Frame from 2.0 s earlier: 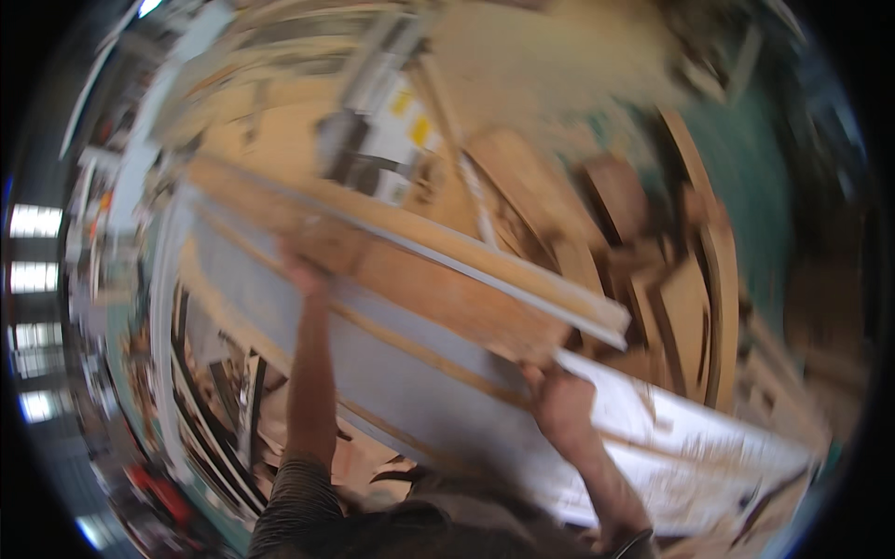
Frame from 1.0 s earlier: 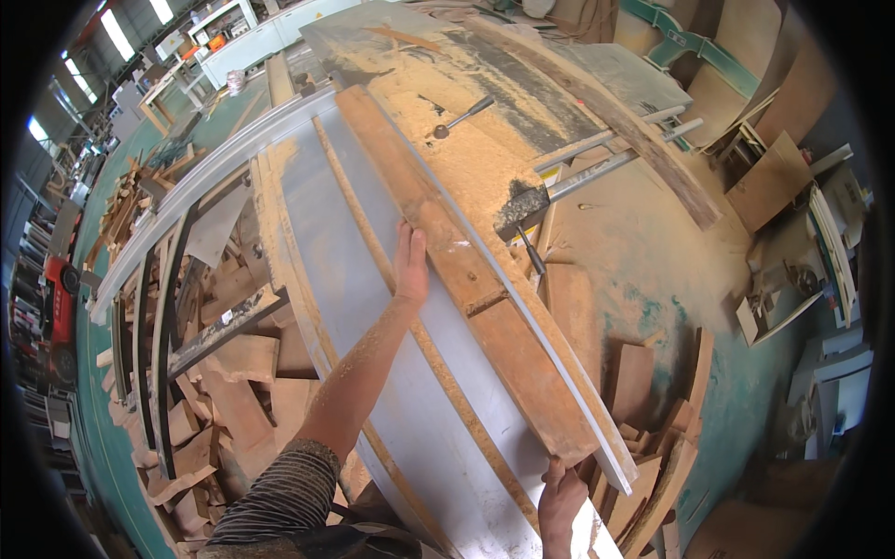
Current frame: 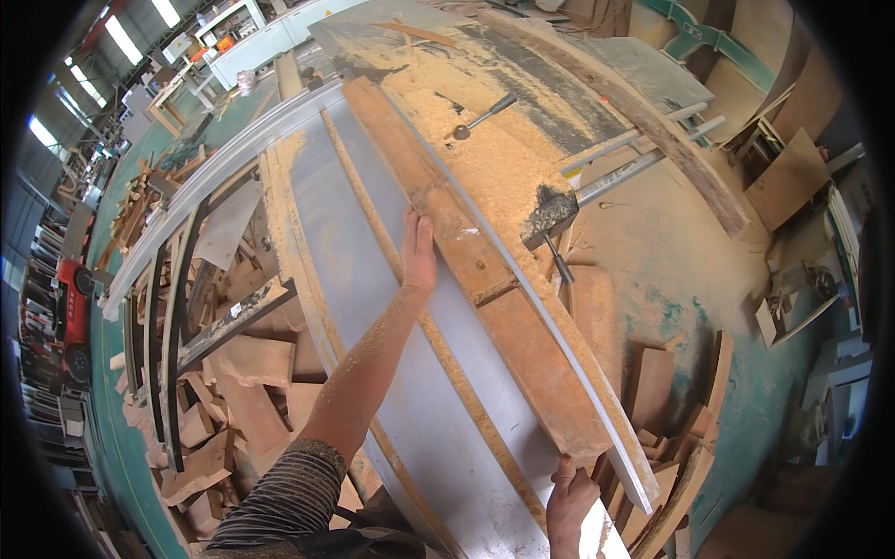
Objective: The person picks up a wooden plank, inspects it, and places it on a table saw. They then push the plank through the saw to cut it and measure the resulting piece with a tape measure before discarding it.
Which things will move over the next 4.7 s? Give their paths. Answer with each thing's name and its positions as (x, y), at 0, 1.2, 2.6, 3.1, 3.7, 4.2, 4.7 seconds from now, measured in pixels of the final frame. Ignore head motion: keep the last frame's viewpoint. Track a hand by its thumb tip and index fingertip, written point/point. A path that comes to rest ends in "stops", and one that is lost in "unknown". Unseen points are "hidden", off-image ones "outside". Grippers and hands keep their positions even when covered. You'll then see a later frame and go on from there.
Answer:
long wooden plank: (473, 261) (459, 239) (445, 212) (440, 203) (434, 193) (431, 184) (428, 177)
metal sliding saw table: (403, 307) (383, 280) (365, 255) (362, 245) (358, 238) (353, 229) (351, 219)
left hand: (425, 219)/(427, 206) (412, 195)/(416, 188) (399, 174)/(404, 172) (397, 167)/(400, 164) (392, 161)/(395, 159) (392, 155)/(394, 154) (391, 150)/(397, 153)
right hand: (567, 456)/(559, 477) (553, 432)/(549, 454) (539, 399)/(533, 426) (534, 389)/(529, 419) (529, 377)/(526, 409) (528, 363)/(524, 401) (529, 357)/(525, 395)

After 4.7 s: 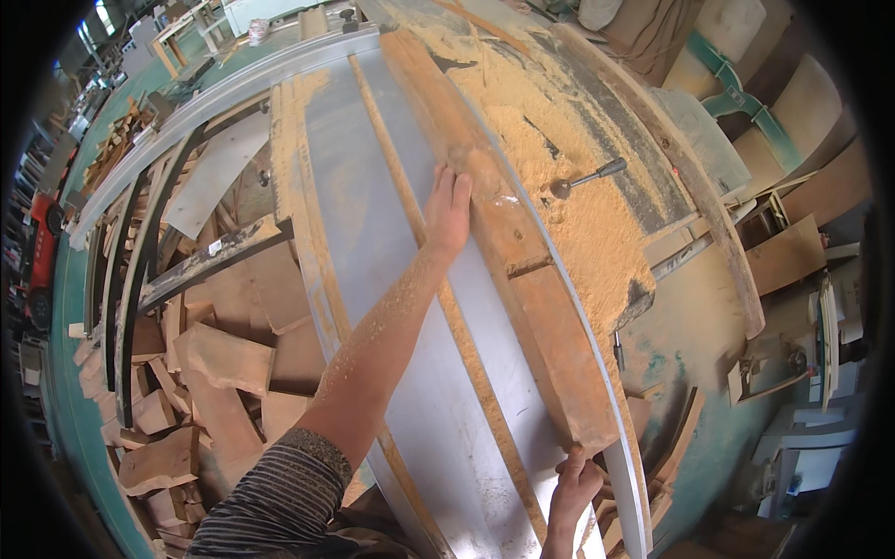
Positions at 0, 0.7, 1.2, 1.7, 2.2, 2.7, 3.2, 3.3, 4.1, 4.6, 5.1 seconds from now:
long wooden plank: (512, 232) (505, 228) (503, 218) (497, 206) (492, 196) (489, 189) (484, 181) (484, 180) (477, 167) (473, 161) (470, 155)
metal sliding saw table: (406, 263) (397, 254) (397, 247) (391, 238) (389, 232) (386, 226) (384, 219) (384, 220) (380, 209) stops
left hand: (464, 176)/(462, 175) (458, 173)/(449, 166) (455, 164)/(451, 156) (450, 154)/(447, 148) (446, 146)/(443, 148) (443, 139)/(442, 143) (439, 132)/(439, 139) (439, 132)/(438, 138) (435, 124)/(434, 133) (433, 121)/(431, 126) (430, 118)/(430, 124)
right hand: (580, 446)/(561, 470) (575, 441)/(556, 461) (572, 435)/(554, 457) (572, 422)/(553, 452) (572, 413)/(553, 446) (571, 407)/(553, 441) (569, 397)/(551, 434) (569, 396)/(552, 432) (566, 380)/(548, 419) (565, 368)/(548, 411) (561, 357)/(546, 402)

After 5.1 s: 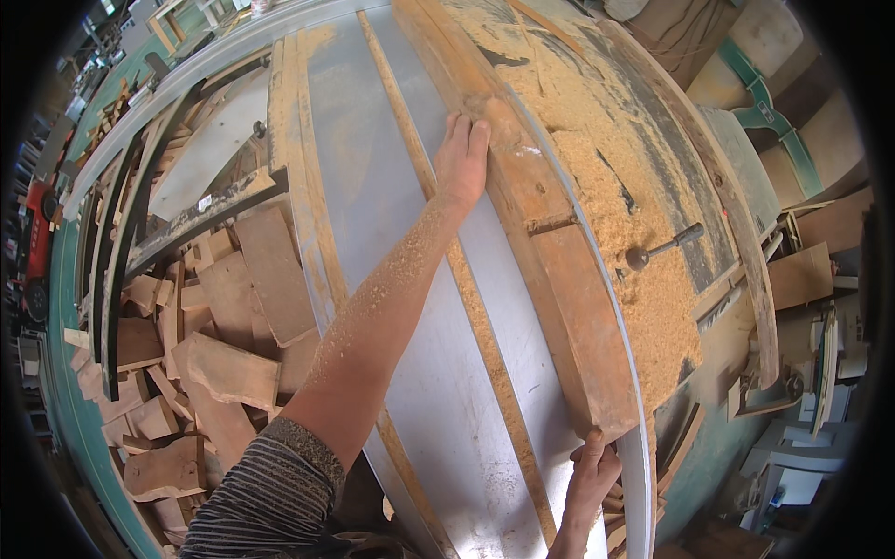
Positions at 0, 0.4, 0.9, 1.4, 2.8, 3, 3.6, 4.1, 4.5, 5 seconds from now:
long wooden plank: (533, 187) (528, 178) (524, 171) (520, 167) (514, 158) (517, 153) (504, 149) (500, 146) (498, 139) (492, 131)
metal sliding saw table: (408, 224) (406, 218) (404, 212) (401, 210) (405, 215) (411, 218) (403, 227) (400, 223) (397, 219) (393, 209)
left hand: (481, 124)/(476, 128) (477, 117)/(473, 122) (473, 113)/(467, 118) (470, 111)/(464, 118) (536, 256)/(510, 220) (558, 269)/(526, 235) (543, 263)/(513, 232) (535, 254)/(506, 223) (536, 250)/(505, 219) (531, 239)/(500, 210)
right hand: (602, 429)/(577, 461) (602, 422)/(577, 456) (603, 417)/(578, 452) (604, 411)/(579, 448) (596, 402)/(577, 432) (601, 396)/(585, 421) (586, 399)/(578, 418) (581, 392)/(577, 415) (582, 387)/(577, 411) (580, 376)/(573, 400)

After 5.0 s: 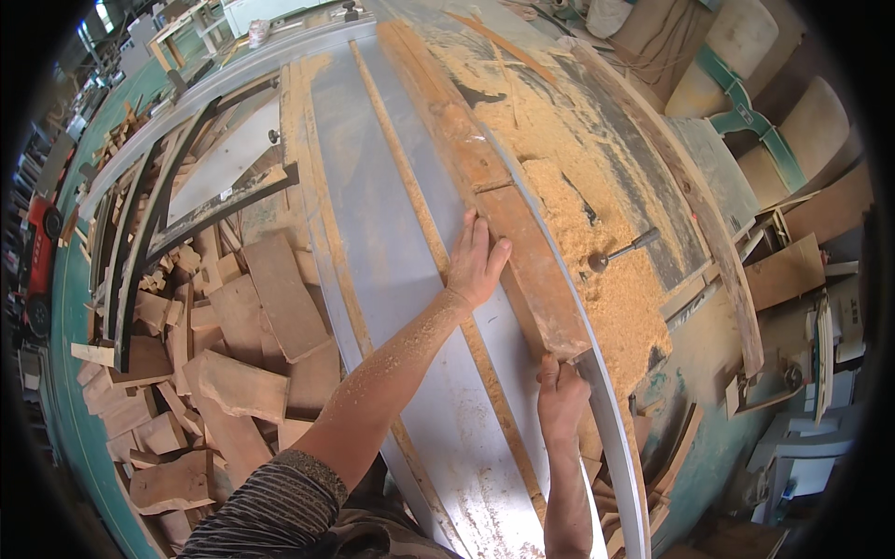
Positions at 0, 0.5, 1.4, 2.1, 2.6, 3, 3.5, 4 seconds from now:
long wooden plank: (473, 155) (467, 145) (456, 129) (451, 120) (447, 113) (443, 105) (443, 105) (460, 137)
metal sliding saw table: (394, 221) (391, 211) (383, 192) (379, 181) (378, 174) (373, 168) (380, 179) (390, 207)
left hand: (506, 243)/(483, 219) (501, 230)/(479, 210) (489, 206)/(469, 190) (483, 193)/(464, 178) (480, 184)/(463, 171) (474, 180)/(462, 169) (482, 222)/(467, 197) (495, 280)/(480, 232)
right hand: (549, 356)/(546, 378) (543, 343)/(541, 367) (533, 318)/(534, 343) (529, 303)/(530, 329) (525, 292)/(526, 315) (519, 283)/(522, 307) (518, 271)/(523, 296) (509, 266)/(513, 288)

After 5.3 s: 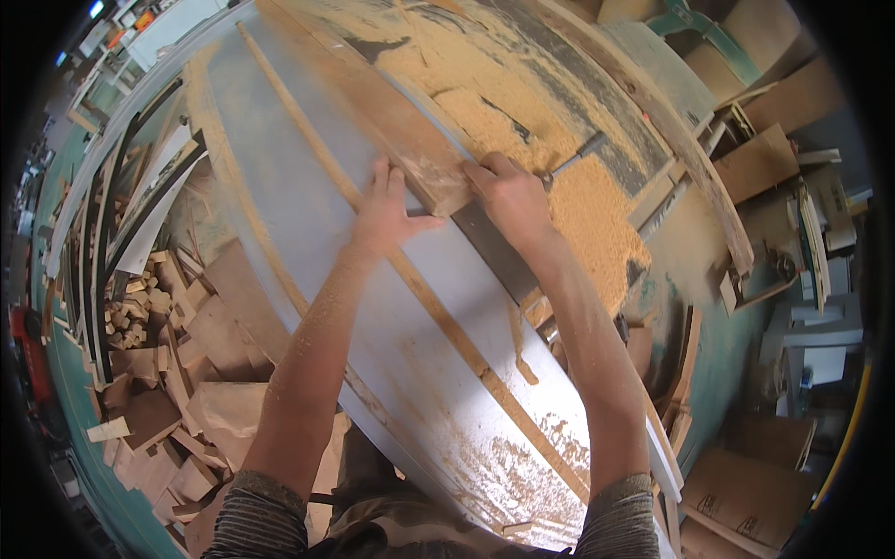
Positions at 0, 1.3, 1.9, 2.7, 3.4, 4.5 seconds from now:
long wooden plank: (364, 91) (343, 76) (337, 70) (334, 63) (328, 58) (325, 54)
metal sliding saw table: (319, 189) (310, 171) (306, 164) (299, 152) (294, 141) (288, 130)
left hand: (436, 221)/(397, 167) (424, 202)/(384, 155) (416, 194)/(377, 146) (402, 178)/(366, 133) (392, 166)/(358, 123) (379, 149)/(349, 112)
right hand: (485, 185)/(471, 169) (463, 161)/(452, 146) (455, 153)/(445, 139) (445, 137)/(431, 122) (431, 123)/(419, 113) (410, 107)/(401, 97)

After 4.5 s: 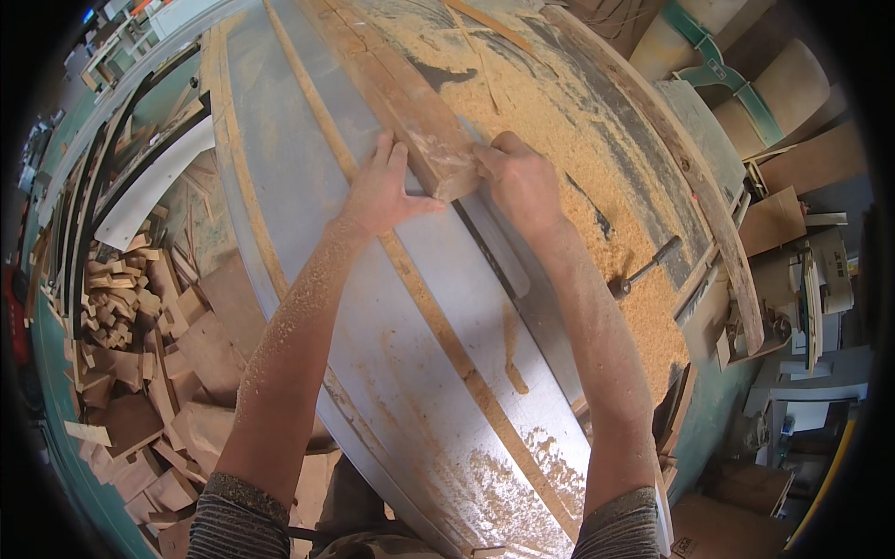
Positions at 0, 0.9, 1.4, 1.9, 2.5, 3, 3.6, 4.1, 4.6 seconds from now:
long wooden plank: (385, 70) (376, 59) (375, 44) (356, 16) (362, 11) (510, 92) (555, 249) (553, 323) (547, 471)
narrow wooden offcut strip: hidden hidden (345, 53) (316, 22) (286, 10) outside (260, 31) (171, 157) (186, 216)
metal sliding saw table: (322, 162) (314, 150) (309, 133) (296, 105) (281, 100) (370, 216) stops
left hand: (435, 206)/(402, 150) (425, 187)/(393, 135) (416, 173)/(384, 120) (387, 126)/(352, 93) (324, 104)/(309, 85) (316, 59)/(321, 73) (262, 122)/(267, 126) (297, 370)/(281, 353) (514, 435)/(507, 406)
right hand: (487, 167)/(478, 152) (479, 149)/(471, 141) (467, 130)/(455, 123) (447, 86)/(442, 75) (440, 73)/(460, 74) (709, 308)/(697, 294) (633, 538)/(612, 528) (537, 550)/(539, 526) outside

